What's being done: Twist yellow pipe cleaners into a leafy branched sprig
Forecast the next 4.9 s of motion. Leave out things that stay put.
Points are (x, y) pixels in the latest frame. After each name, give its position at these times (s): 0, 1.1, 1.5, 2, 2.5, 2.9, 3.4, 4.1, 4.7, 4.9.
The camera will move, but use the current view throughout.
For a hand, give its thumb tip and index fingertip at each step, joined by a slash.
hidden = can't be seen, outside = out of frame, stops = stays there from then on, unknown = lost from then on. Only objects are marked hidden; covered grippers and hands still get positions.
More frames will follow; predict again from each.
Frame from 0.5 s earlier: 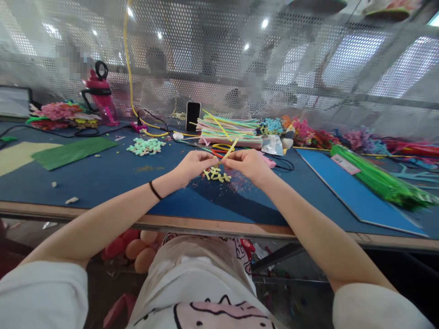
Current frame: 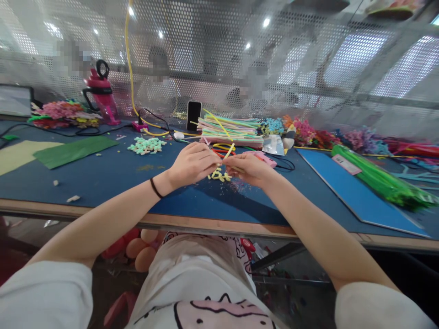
left hand: (219, 166)/(221, 164) (218, 160)/(216, 160) (220, 154)/(217, 159) (224, 166)/(221, 168) (224, 161)/(220, 162) (222, 158)/(219, 160) stops
right hand: (223, 162)/(224, 166) (221, 165)/(220, 166) (224, 153)/(223, 156) (222, 161)/(222, 164) (222, 162)/(223, 168) (223, 157)/(222, 160) (222, 161)/(226, 167) (221, 157)/(220, 158) stops

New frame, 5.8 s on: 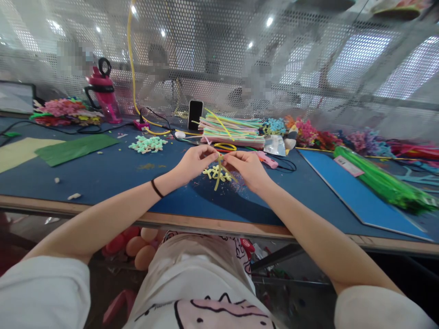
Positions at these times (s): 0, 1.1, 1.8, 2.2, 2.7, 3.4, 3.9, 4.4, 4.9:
yellow pipe cleaner sprig: (220, 162) (221, 162) (220, 160) (219, 155) (221, 159) (220, 155) (220, 157) (215, 154) (223, 154)
left hand: (219, 155)/(218, 159) (223, 161)/(218, 162) (223, 161)/(222, 164) (224, 157)/(223, 151) (218, 161)/(219, 162) (218, 157)/(222, 155) (220, 160)/(213, 166) (218, 150)/(213, 157) (222, 159)/(220, 161)
right hand: (223, 157)/(223, 163) (220, 159)/(221, 162) (221, 167)/(223, 171) (219, 163)/(223, 167) (220, 163)/(224, 167) (224, 157)/(224, 159) (222, 161)/(222, 162) (222, 164)/(219, 164) (218, 165)/(220, 170)

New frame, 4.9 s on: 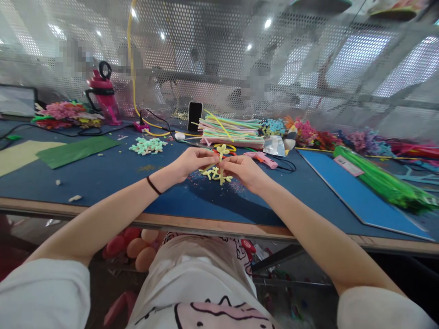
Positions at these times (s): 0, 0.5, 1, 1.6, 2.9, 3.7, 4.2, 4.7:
left hand: (222, 160)/(219, 162) (220, 159)/(217, 166) (222, 160)/(214, 166) (225, 162)/(219, 165) (217, 164)/(218, 164) (216, 164)/(214, 166) (221, 168)/(218, 171) (219, 163)/(217, 165)
right hand: (217, 166)/(219, 171) (221, 172)/(220, 168) (222, 161)/(225, 165) (222, 163)/(226, 164) (222, 165)/(223, 167) (220, 161)/(226, 166) (224, 166)/(224, 168) (221, 158)/(230, 167)

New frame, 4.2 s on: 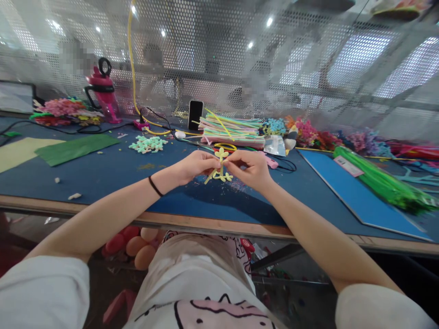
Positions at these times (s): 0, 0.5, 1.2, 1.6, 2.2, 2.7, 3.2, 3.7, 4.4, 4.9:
yellow pipe cleaner sprig: (221, 158) (219, 154) (220, 154) (221, 154) (229, 149) (229, 150) (228, 152) (230, 152) (225, 153) (223, 157)
left hand: (222, 167)/(219, 170) (220, 162)/(218, 164) (217, 158)/(221, 155) (223, 156)/(220, 159) (225, 160)/(223, 165) (223, 159)/(221, 164) (223, 162)/(221, 167) (220, 158)/(217, 165) (223, 158)/(221, 159) (221, 156)/(221, 157)
right hand: (226, 165)/(225, 167) (222, 157)/(231, 166) (218, 160)/(221, 164) (224, 154)/(221, 164) (223, 159)/(221, 156) (222, 160)/(220, 160) (225, 155)/(224, 157) (227, 158)/(229, 162) (223, 159)/(227, 166) (222, 164)/(224, 167)

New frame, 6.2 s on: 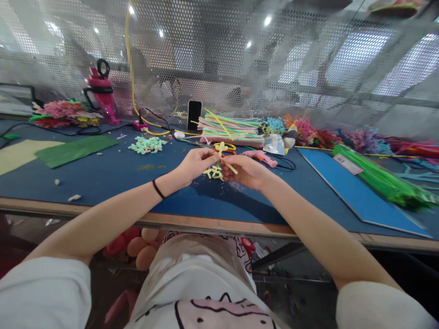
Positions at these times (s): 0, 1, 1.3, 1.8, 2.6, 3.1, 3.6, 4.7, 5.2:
right hand: (222, 161)/(224, 165) (222, 157)/(225, 157) (221, 160)/(221, 152) (222, 160)/(221, 151) (228, 162)/(224, 161) (229, 161)/(224, 161) (222, 161)/(227, 166) (229, 158)/(225, 159) (219, 158)/(228, 165)

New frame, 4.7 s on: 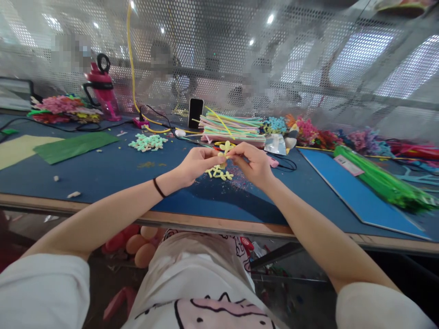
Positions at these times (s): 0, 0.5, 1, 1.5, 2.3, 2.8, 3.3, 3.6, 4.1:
yellow pipe cleaner sprig: (226, 150) (226, 155) (222, 147) (220, 148) (214, 158) (218, 158) (215, 155) (217, 156) (221, 161)
left hand: (228, 158)/(224, 164) (220, 159)/(220, 161) (222, 154)/(219, 158) (223, 153)/(220, 156) (223, 163)/(215, 168) (220, 159)/(221, 161) (221, 157)/(218, 161) (222, 157)/(219, 161) (220, 164)/(222, 161)
right hand: (231, 157)/(227, 158) (221, 157)/(229, 164) (225, 153)/(225, 157) (221, 160)/(222, 166) (223, 163)/(232, 170) (224, 160)/(224, 161) (223, 155)/(224, 162) (223, 158)/(223, 163) (221, 161)/(225, 165)

